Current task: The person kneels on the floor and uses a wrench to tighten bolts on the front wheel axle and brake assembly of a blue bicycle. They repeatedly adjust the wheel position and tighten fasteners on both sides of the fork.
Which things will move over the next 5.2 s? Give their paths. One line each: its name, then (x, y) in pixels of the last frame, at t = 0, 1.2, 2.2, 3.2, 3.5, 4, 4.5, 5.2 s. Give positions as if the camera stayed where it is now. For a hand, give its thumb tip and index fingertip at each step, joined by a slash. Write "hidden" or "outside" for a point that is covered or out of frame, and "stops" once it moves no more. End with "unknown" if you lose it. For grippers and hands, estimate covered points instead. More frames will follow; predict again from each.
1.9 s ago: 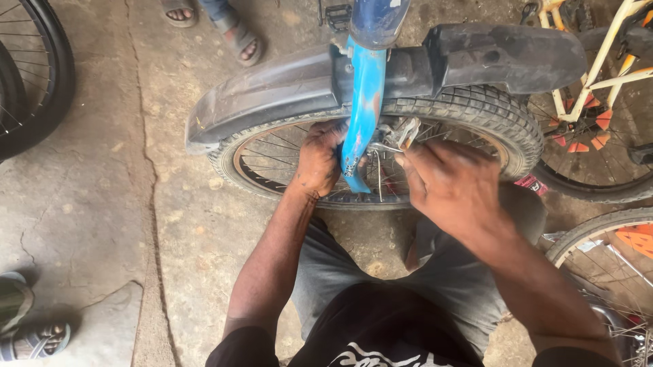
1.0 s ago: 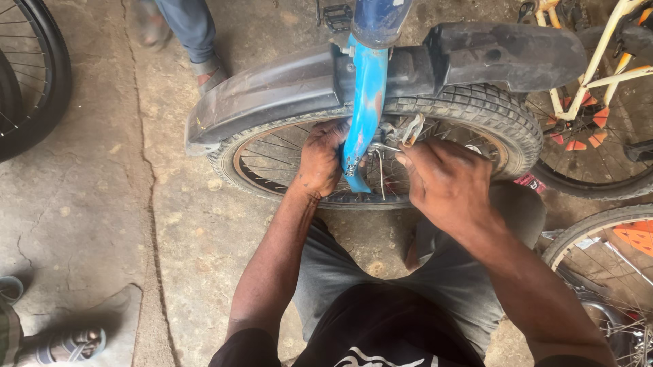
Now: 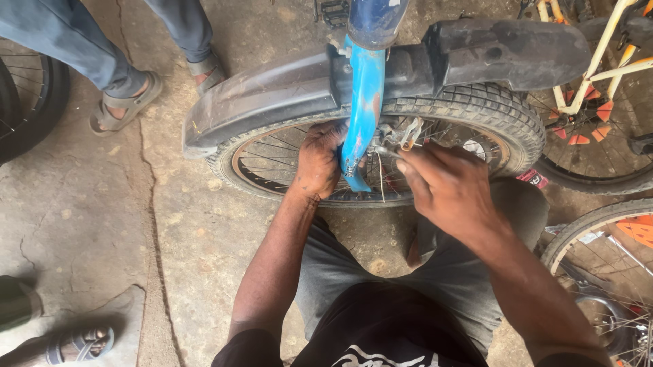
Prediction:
right hand: (401, 165)/(402, 156) (391, 156)/(395, 154) (405, 158)/(403, 155) (398, 163)/(397, 158) (403, 165)/(406, 154) (392, 162)/(396, 156) (397, 162)/(401, 159) (391, 161)/(390, 150)

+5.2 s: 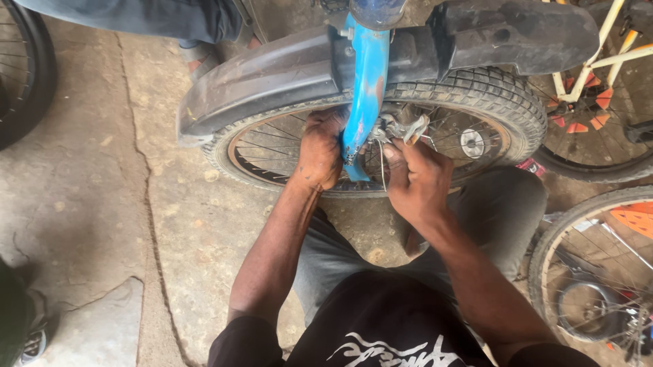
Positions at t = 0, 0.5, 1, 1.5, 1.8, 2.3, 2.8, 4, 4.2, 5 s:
blue bicycle with black mudguard: (367, 89) (369, 87) (359, 93) (360, 90) (360, 96) (358, 97) (362, 97) (362, 87) (361, 73) (363, 90)
small silver spanner: (388, 142) (429, 165) (440, 170) (416, 170) (437, 152) (409, 157) (539, 208) (423, 122) (533, 131) (428, 131)
metal brake arm: (414, 129) (414, 129) (406, 137) (404, 163) (412, 121) (414, 120) (413, 124) (409, 120) stops
left hand: (349, 109)/(361, 121) (343, 128)/(366, 119) (384, 130)/(365, 124) (383, 159)/(360, 119) (392, 140)/(365, 135) (394, 138)/(365, 126) (396, 138)/(364, 128) (393, 139)/(362, 118) (389, 132)/(361, 120) (349, 109)/(365, 115)
right hand: (391, 150)/(390, 139) (413, 170)/(420, 156) (423, 170)/(435, 163) (403, 171)/(415, 161) (422, 152)/(429, 147) (410, 161)/(406, 155) (501, 183)/(499, 165) (434, 139)/(432, 129) (521, 161)/(532, 135) (391, 136)/(396, 139)

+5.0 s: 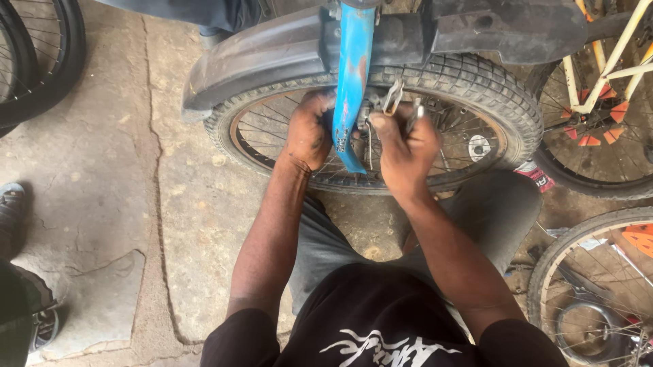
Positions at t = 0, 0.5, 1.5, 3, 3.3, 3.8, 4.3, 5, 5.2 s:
blue bicycle with black mudguard: (353, 73) (357, 72) (354, 74) (359, 72) (360, 73) (360, 74) (365, 67) stops
small silver spanner: (415, 118) (417, 108) (419, 108) (375, 119) (373, 115) (379, 119) (364, 124) (353, 111) (358, 106)
right hand: (378, 121)/(383, 125) (393, 111)/(390, 106) (398, 113)/(397, 108) (388, 130)/(390, 121) (387, 128)/(389, 117) (384, 120)/(389, 118) (413, 128)/(400, 123) (407, 122)/(417, 135) (389, 115)/(418, 131)

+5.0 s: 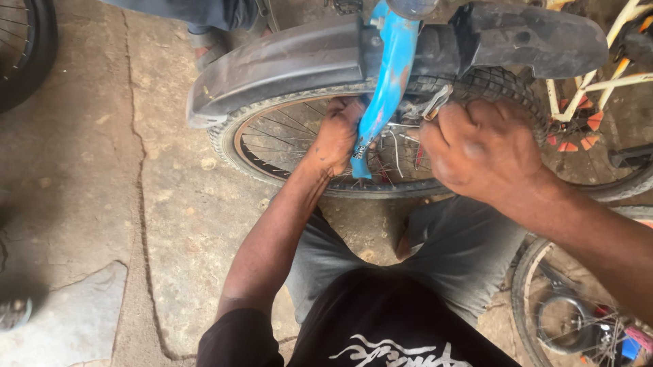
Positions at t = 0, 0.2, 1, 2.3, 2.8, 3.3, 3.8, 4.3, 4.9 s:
blue bicycle with black mudguard: (393, 80) (388, 79) (385, 76) (342, 121) (309, 133) (362, 125) (372, 91) (393, 104) (403, 99)
small silver spanner: (409, 126) (413, 120) (444, 185) (466, 219) (422, 204) stops
Y-shaped socket wrench: hidden hidden hidden hidden hidden hidden (590, 273) (482, 267) (397, 269)
left hand: (369, 96)/(381, 112) (368, 96)/(379, 111) (364, 92)/(376, 111) (343, 99)/(364, 108) (263, 119)/(310, 131) (356, 111)/(371, 127) (368, 101)/(377, 110) (378, 99)/(390, 115) (386, 101)/(401, 117)
right hand: (441, 133)/(455, 146) (424, 127)/(454, 142) (447, 183)/(456, 183) (458, 219)/(454, 215) (418, 169)/(418, 166) (438, 164)/(444, 155) (572, 260)/(606, 248) (460, 268)/(471, 243) (381, 244)/(404, 225)

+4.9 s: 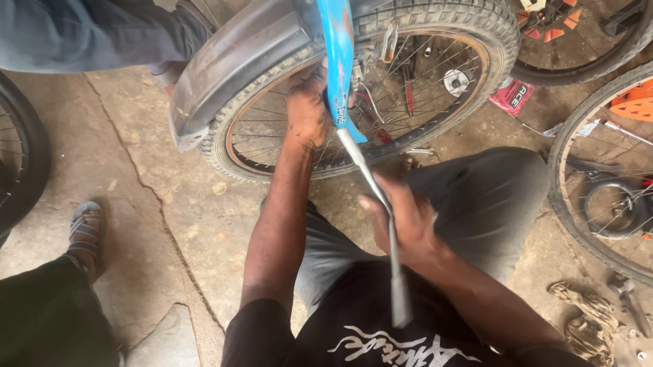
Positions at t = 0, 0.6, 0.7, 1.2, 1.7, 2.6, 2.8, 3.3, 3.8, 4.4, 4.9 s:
blue bicycle with black mudguard: (340, 51) (345, 51) (344, 50) (331, 46) (327, 45) (333, 43) (329, 46) (308, 29) (297, 19) (306, 36) (305, 52)
Y-shaped socket wrench: (389, 208) (396, 186) (391, 184) (377, 199) (374, 197) (382, 189) (376, 194) (367, 235) (416, 240) (417, 186) (374, 166)
metal brake arm: (389, 44) (389, 44) (389, 44) (389, 44) (389, 44) (389, 44) (389, 44) (389, 44) (367, 67) (368, 31) (365, 61)
left hand: (325, 59)/(347, 69) (328, 67)/(348, 77) (328, 66)/(346, 74) (317, 66)/(340, 76) (317, 67)/(336, 75) (320, 64)/(339, 71) (319, 70)/(338, 79) (318, 95)/(327, 72) (335, 56)/(315, 58) (340, 47)/(318, 63) (325, 77)/(293, 71)
right hand: (367, 191)/(381, 167) (378, 144)/(391, 113) (378, 142)/(391, 112) (352, 153)/(382, 108) (349, 157)/(373, 110) (357, 163)/(375, 114) (349, 168)/(372, 119) (359, 215)/(353, 200) (409, 221)/(410, 204) (425, 191)/(419, 174) (400, 187)/(392, 174)

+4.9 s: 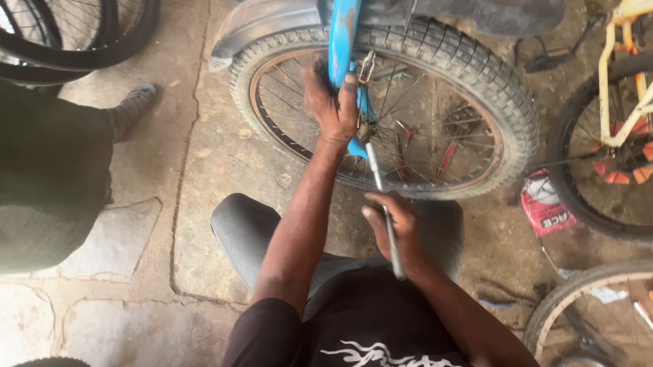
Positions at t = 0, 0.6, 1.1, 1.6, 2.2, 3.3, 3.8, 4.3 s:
blue bicycle with black mudguard: (342, 46) (338, 42) (342, 46) (348, 31) (349, 30) (351, 29) (345, 30) (344, 29)
Y-shaped socket wrench: (385, 207) (368, 185) (342, 257) stops
metal brake arm: (366, 68) (366, 63) (367, 64) (360, 102) (365, 102) (370, 76) (333, 88) (337, 91)
left hand: (344, 72)/(327, 55) (328, 74)/(325, 65) (329, 97)/(322, 75) (353, 106)/(321, 65) (352, 117)/(327, 54) (368, 79)/(342, 59) (338, 77)/(327, 60) (350, 86)/(333, 61)
right hand: (366, 212)/(368, 199) (363, 168)/(373, 142) (355, 123)/(387, 62) (346, 98)/(354, 75) (348, 92)/(355, 77) (480, 71)/(505, 47) (458, 113)/(488, 75) (466, 104)/(488, 73)

